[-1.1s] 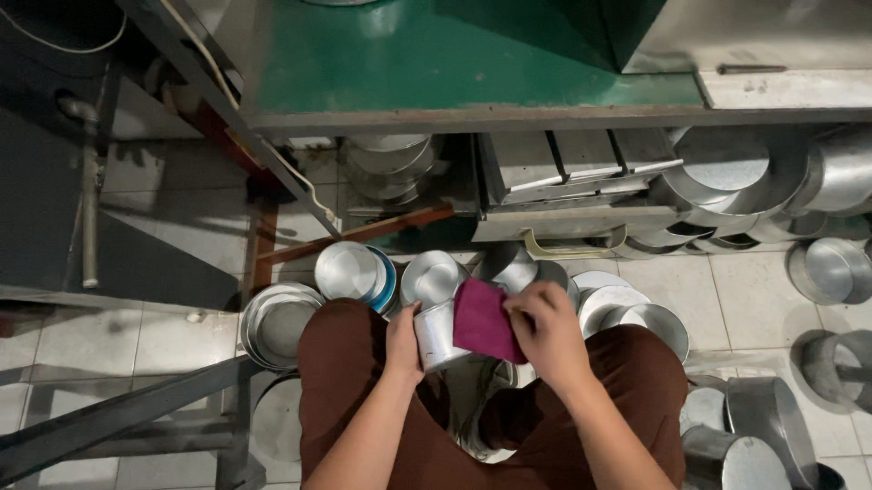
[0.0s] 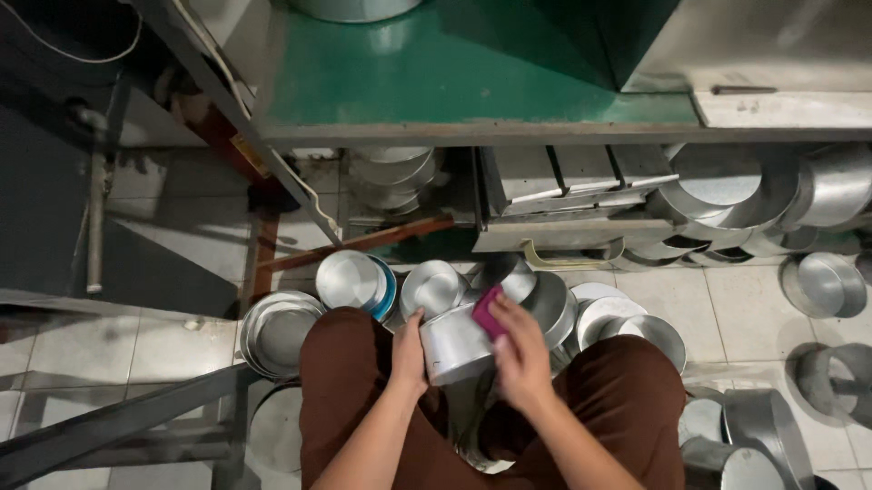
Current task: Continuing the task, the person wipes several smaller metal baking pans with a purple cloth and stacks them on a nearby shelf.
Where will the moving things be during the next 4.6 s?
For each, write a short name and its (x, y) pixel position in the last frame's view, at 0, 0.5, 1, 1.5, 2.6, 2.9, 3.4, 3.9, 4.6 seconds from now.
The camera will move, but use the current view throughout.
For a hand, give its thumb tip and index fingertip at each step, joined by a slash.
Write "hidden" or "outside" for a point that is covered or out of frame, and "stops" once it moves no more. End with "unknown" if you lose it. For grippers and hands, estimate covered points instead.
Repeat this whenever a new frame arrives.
small round aluminium baking pan: (458, 343) (474, 323) (463, 326) (470, 325) (466, 341) (467, 347) (466, 343) (466, 319) (462, 328)
purple cloth: (489, 313) (508, 340) (484, 309) (472, 303) (491, 334) (466, 325) (475, 330) (457, 314) (481, 310)
left hand: (419, 309)/(430, 321) (420, 312)/(435, 324) (407, 304)/(422, 308) (415, 301)/(438, 308) (429, 304)/(437, 325) (439, 312)/(444, 345) (425, 310)/(445, 325) (406, 302)/(430, 301) (407, 303)/(431, 301)
right hand: (494, 339)/(484, 312) (531, 309)/(520, 312) (476, 342)/(473, 306) (461, 345)/(455, 309) (500, 310)/(495, 298) (460, 350)/(456, 328) (468, 337)/(464, 304) (447, 366)/(440, 327) (463, 343)/(459, 305)

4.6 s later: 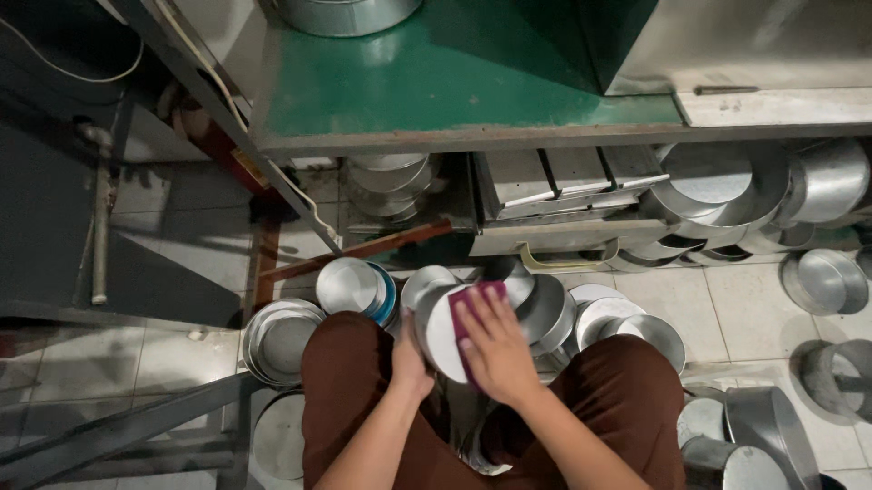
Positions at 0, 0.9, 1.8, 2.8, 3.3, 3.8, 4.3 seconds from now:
small round aluminium baking pan: (461, 332) (464, 351) (463, 330) (461, 315) stops
purple cloth: (477, 313) (472, 325) (520, 354) (518, 314) (517, 313) (506, 307) (524, 285)
left hand: (405, 309)/(429, 307) (428, 313)/(432, 342) (427, 330)/(431, 320) (452, 321)/(421, 295) (450, 322)/(418, 296) (450, 321)/(418, 297) (446, 317)/(425, 294)
right hand: (460, 346)/(455, 308) (480, 333)/(470, 309) (530, 310)/(506, 316) (549, 293)/(527, 299) (536, 286)/(519, 292) (526, 302)/(525, 282) (513, 320)/(514, 298)

